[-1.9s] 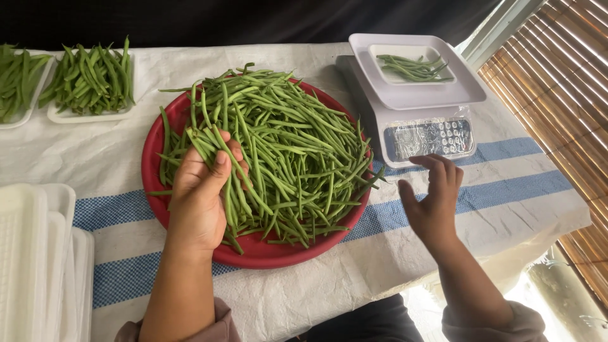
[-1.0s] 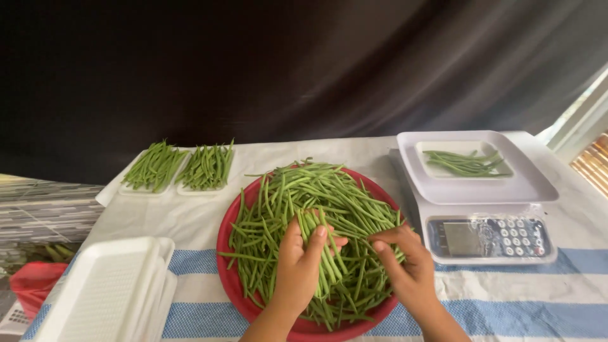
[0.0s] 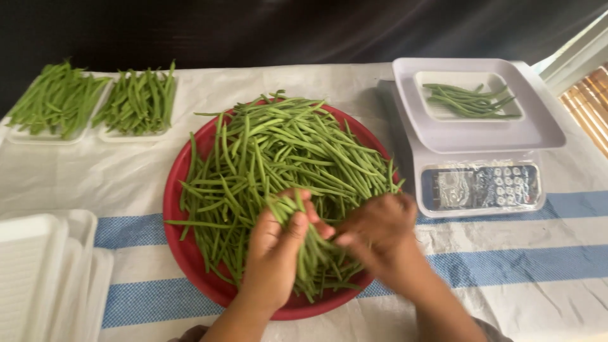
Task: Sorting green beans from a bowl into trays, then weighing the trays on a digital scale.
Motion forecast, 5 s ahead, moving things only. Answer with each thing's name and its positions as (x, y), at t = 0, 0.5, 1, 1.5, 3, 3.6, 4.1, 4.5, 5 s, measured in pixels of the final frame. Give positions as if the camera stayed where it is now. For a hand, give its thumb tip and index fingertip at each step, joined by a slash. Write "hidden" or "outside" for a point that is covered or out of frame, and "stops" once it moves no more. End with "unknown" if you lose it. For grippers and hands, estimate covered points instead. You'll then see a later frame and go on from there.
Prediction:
bunch of green beans: (304, 237) (278, 228) (288, 229) (315, 240) (235, 219) (248, 212) (259, 212) (252, 209) (224, 213)
single green bean: hidden hidden hidden hidden hidden (293, 190) (280, 209) hidden hidden
left hand: (302, 215)/(307, 196) (278, 206)/(283, 193) (289, 207)/(295, 191) (321, 220)/(331, 202) (217, 183)/(232, 170) (236, 182)/(250, 170) (248, 184)/(263, 173) (238, 183)/(252, 174) (203, 180)/(213, 169)
right hand: (346, 235)/(348, 233) (410, 216)/(407, 214) (395, 203)/(388, 205) (351, 242)/(328, 247) (275, 217)/(285, 218) (294, 187)/(289, 192) (279, 202)/(277, 210) (284, 189)/(282, 196) (301, 216)/(311, 215)

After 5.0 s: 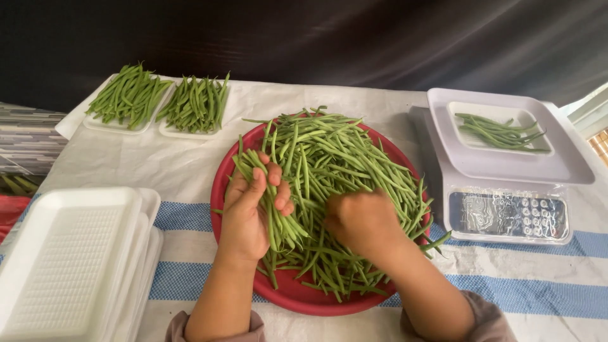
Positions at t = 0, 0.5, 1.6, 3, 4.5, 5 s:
bunch of green beans: (272, 201) (271, 201) (302, 215) (301, 212) (292, 205) (281, 201)
left hand: (259, 170)/(267, 162) (259, 170)/(267, 162) (310, 191)/(321, 182) (298, 183)/(310, 174) (284, 177)/(290, 178) (266, 172)/(271, 173)
right hand: (332, 219)/(341, 218) (321, 204)/(328, 204) (389, 165)/(386, 170) (353, 177)/(351, 179) (343, 187)/(338, 185) (334, 214)/(324, 171)

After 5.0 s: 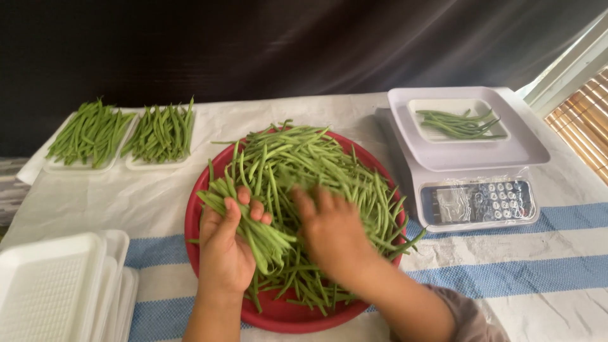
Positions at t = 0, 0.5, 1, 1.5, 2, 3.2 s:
bunch of green beans: (250, 226) (250, 230) (249, 231) (233, 230) (267, 232) (292, 242)
left hand: (230, 200)/(236, 199) (234, 203)/(241, 202) (230, 205)/(236, 189) (208, 202)/(214, 183) (266, 212)/(269, 186) (298, 221)/(305, 199)
right hand: (310, 228)/(295, 188) (322, 189)/(336, 158) (300, 256)/(281, 207) (314, 230)/(289, 229) (324, 181)/(321, 182) (290, 205)/(290, 203)

